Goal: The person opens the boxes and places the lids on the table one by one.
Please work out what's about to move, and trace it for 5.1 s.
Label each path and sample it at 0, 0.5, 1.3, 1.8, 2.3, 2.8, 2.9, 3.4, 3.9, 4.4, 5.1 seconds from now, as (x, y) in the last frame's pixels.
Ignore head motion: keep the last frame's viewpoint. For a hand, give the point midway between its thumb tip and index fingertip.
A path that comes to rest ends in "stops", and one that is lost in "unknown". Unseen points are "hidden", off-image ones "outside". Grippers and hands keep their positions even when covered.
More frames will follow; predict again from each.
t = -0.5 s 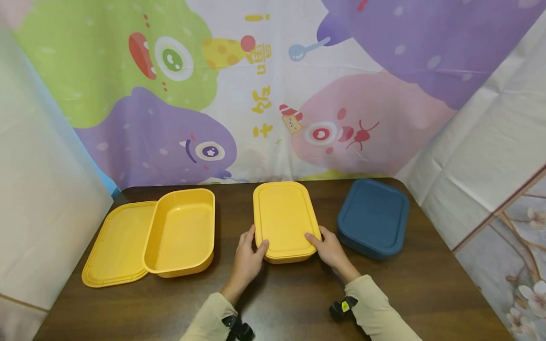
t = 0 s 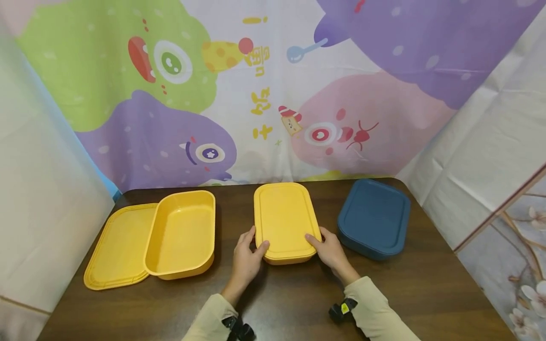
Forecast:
yellow plastic lid: (286, 220) (287, 219) (291, 224) (293, 228) stops
yellow plastic box: (287, 233) (288, 233) (292, 237) (294, 240) stops
left hand: (259, 230) (259, 230) (263, 235) (264, 237) (265, 240) (266, 240) (266, 240) (266, 240) (266, 240) (270, 241) (293, 245)
right hand: (304, 229) (304, 229) (310, 235) (311, 238) stops

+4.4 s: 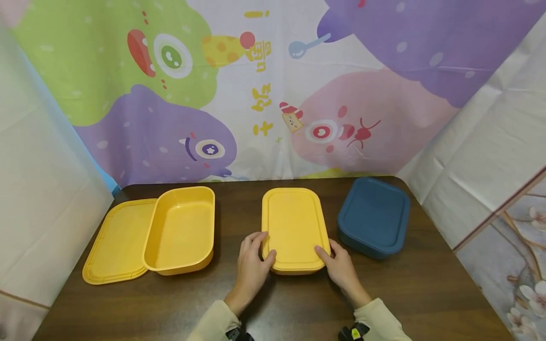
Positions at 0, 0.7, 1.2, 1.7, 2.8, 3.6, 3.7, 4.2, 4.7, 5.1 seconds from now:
left hand: (269, 238) (292, 243) (305, 253) (310, 259) stops
right hand: (313, 239) (313, 239) (313, 239) (313, 239) (313, 239) (313, 239) (313, 240) (314, 250) stops

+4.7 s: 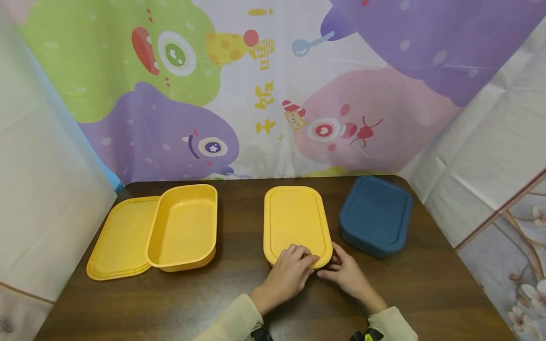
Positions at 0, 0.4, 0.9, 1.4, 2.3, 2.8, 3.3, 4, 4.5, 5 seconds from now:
yellow plastic lid: (296, 226) (296, 227) (296, 226) (296, 225) (296, 223) (295, 219) (294, 213) (289, 207) (285, 202) (277, 198)
left hand: (312, 260) (311, 260) (310, 260) (309, 259) (309, 253) (308, 248) (305, 240) (295, 231) (285, 226) (271, 221)

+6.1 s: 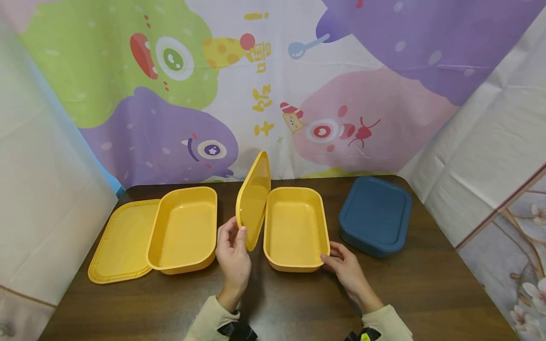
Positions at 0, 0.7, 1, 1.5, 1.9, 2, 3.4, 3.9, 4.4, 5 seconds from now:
yellow plastic lid: (253, 200) (249, 204) (249, 205) (249, 212) (249, 213) (249, 213) (249, 218) (249, 221) (248, 222) (246, 225)
yellow plastic box: (296, 229) (301, 227) (301, 227) (303, 227) stops
left hand: (241, 219) (234, 222) (233, 224) (234, 227) (235, 231) (236, 231) (235, 242) (234, 246) (237, 250) (236, 254)
right hand: (318, 244) (322, 243) (323, 243) (326, 242) stops

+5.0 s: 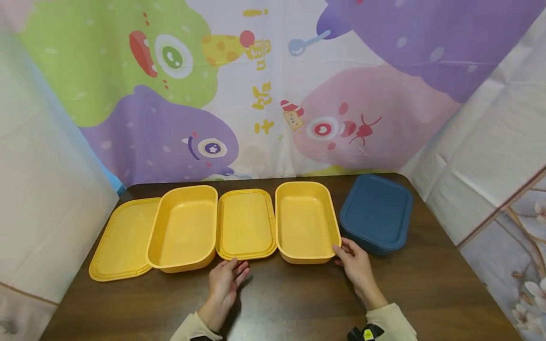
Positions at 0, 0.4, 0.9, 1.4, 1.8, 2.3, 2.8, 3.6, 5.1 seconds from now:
left hand: (237, 253) (234, 255) (233, 257) (251, 249) (266, 245) (273, 239) (275, 237) (297, 225) (334, 217)
right hand: (330, 238) (329, 235) (327, 235) (326, 235) (326, 237) (326, 238) (330, 239) (343, 233) (379, 222)

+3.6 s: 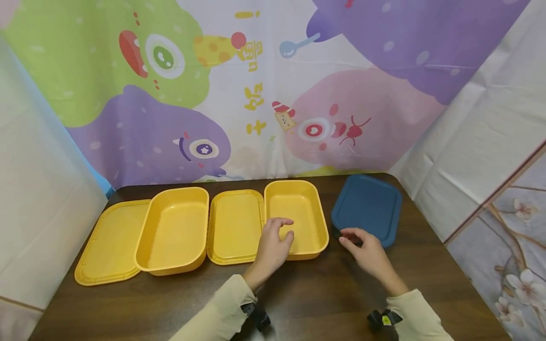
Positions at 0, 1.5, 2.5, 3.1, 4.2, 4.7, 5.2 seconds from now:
left hand: (290, 225) (325, 216) (355, 232) (358, 240) (342, 226) (344, 232) (346, 238)
right hand: (335, 232) (369, 220) (387, 225) (382, 228) (378, 229) (380, 231) (383, 232)

